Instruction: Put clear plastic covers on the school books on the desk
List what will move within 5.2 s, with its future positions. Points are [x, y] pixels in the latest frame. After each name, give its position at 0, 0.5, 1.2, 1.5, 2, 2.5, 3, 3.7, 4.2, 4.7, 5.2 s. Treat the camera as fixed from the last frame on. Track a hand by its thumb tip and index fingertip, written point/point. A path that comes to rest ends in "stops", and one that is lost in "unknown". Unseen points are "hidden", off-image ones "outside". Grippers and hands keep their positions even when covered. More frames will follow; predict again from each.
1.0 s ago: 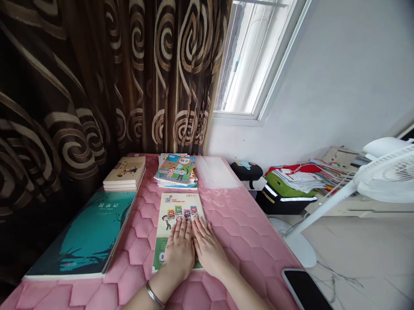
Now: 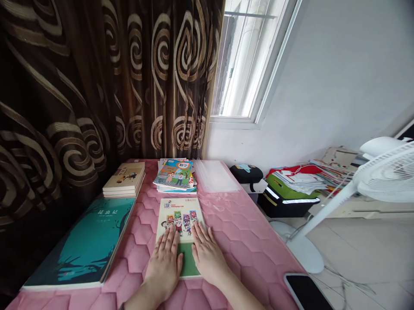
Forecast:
cream and green illustrated book in a clear plastic cover: [180, 232] [180, 232] [180, 232] [182, 234] [181, 228] [176, 241] [183, 232] stops
left hand: [178, 250]/[179, 230] [176, 256]/[177, 235] [161, 256]/[157, 242] [163, 250]/[153, 250] [161, 239]/[159, 240] [208, 267]/[211, 249] [203, 259]/[203, 242] [181, 206]/[177, 196] [178, 209]/[177, 197] [178, 209]/[177, 198] [185, 250]/[185, 228]
right hand: [194, 245]/[191, 227] [181, 212]/[183, 202] [186, 274]/[186, 245] [180, 282]/[181, 248] [170, 240]/[170, 229] [196, 218]/[188, 226] [204, 220]/[200, 227] [200, 220]/[200, 221] [175, 208]/[175, 200] [186, 205]/[190, 196] [186, 205]/[190, 196]

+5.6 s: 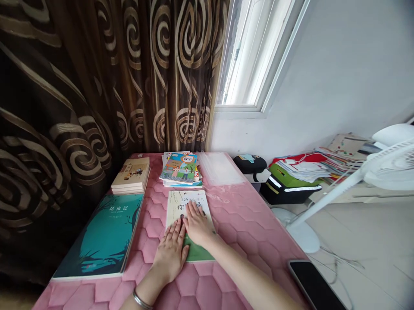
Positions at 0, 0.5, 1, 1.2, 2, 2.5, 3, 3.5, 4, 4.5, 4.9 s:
left hand: [187, 245]/[186, 225] [173, 252]/[178, 232] [178, 261]/[189, 249] [183, 259]/[193, 247] [163, 262]/[169, 252] [162, 260]/[167, 252] [182, 261]/[189, 254] [168, 258]/[173, 256] [165, 260]/[170, 255] stops
right hand: [185, 217]/[187, 204] [206, 242]/[201, 224] [196, 267]/[191, 251] [192, 262]/[188, 253] [220, 259]/[217, 252] [223, 257]/[217, 252] [202, 261]/[200, 254] [217, 259]/[213, 253] [225, 257]/[219, 254] [223, 258]/[218, 253] [197, 213]/[193, 207]

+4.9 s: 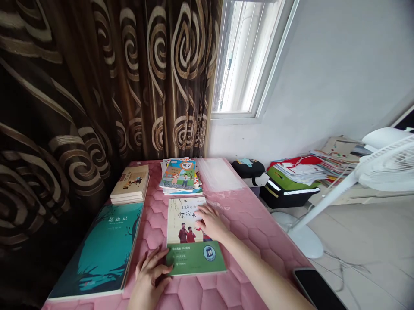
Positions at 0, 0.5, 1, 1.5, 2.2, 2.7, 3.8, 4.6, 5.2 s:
cream and green illustrated book in a clear plastic cover: [191, 232] [192, 236] [194, 240] [192, 227] [193, 220] stops
left hand: [166, 275]/[170, 269] [160, 270]/[166, 268] [168, 264]/[154, 246] [161, 235]/[158, 223] [162, 234]/[161, 227] [184, 246]/[192, 238] [161, 245]/[169, 241] [186, 243]/[193, 241] [166, 243]/[174, 240]
right hand: [198, 221]/[193, 215] [200, 205]/[199, 202] [221, 216]/[221, 217] [228, 225]/[227, 231] [229, 227]/[225, 231] [223, 229]/[222, 231] [229, 240]/[221, 240] [206, 245]/[205, 241] [219, 239]/[216, 239]

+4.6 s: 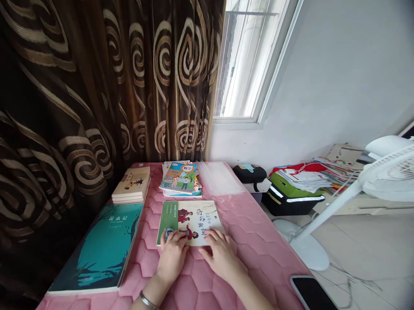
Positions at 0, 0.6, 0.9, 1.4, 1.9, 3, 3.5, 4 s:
cream and green illustrated book in a clear plastic cover: [190, 222] [190, 222] [190, 222] [190, 222] [190, 222] [191, 224] [192, 236] [187, 230]
left hand: [184, 244]/[191, 243] [164, 243]/[173, 241] [158, 244]/[167, 241] [164, 244]/[171, 241] [174, 243]/[181, 243] [165, 239]/[176, 237] [168, 220]/[174, 217] [168, 218]/[170, 214]
right hand: [203, 246]/[203, 243] [217, 242]/[214, 242] [227, 242]/[220, 241] [219, 243]/[218, 243] [205, 242]/[203, 240] [200, 205]/[200, 206] [213, 234]/[215, 239] [207, 227]/[204, 227]

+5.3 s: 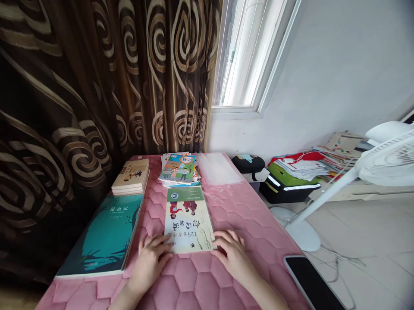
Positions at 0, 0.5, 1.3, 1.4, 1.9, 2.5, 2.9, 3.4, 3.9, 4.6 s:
cream and green illustrated book in a clear plastic cover: [188, 218] [188, 218] [188, 218] [188, 218] [188, 218] [188, 218] [188, 218] [187, 217] [189, 228] [187, 211]
left hand: [170, 253]/[173, 248] [167, 255]/[171, 250] [166, 252]/[172, 249] [166, 252]/[171, 250] [181, 252]/[188, 246] [161, 251]/[169, 251] [174, 250]/[182, 246] [173, 256]/[179, 251] [154, 230]/[163, 229] [155, 204]/[159, 201]
right hand: [215, 248]/[212, 248] [215, 251]/[213, 248] [215, 248]/[213, 247] [217, 248]/[214, 247] [196, 254]/[194, 250] [215, 248]/[213, 248] [202, 225]/[201, 225] [189, 193]/[189, 189] [214, 213]/[217, 215] [213, 210]/[216, 214]

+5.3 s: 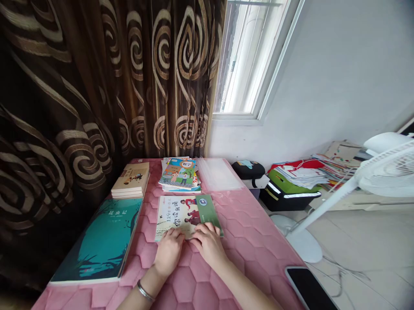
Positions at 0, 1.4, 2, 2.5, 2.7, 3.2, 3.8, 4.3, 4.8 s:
cream and green illustrated book in a clear plastic cover: [188, 216] [188, 216] [188, 216] [185, 217] [187, 219] [189, 225] [195, 224] [190, 223] [188, 222]
left hand: [181, 239]/[185, 240] [160, 238]/[165, 240] [173, 238]/[178, 240] [182, 240]/[189, 239] [179, 240]/[186, 241] [166, 214]/[171, 212] [177, 218]/[173, 203] [169, 209]/[167, 208] unknown
right hand: [191, 239]/[190, 239] [212, 236]/[210, 237] [205, 234]/[205, 237] [185, 201]/[186, 199] [189, 203]/[191, 201] [207, 220]/[211, 228] [211, 214]/[210, 218] [205, 210]/[202, 217] [204, 212]/[200, 215]

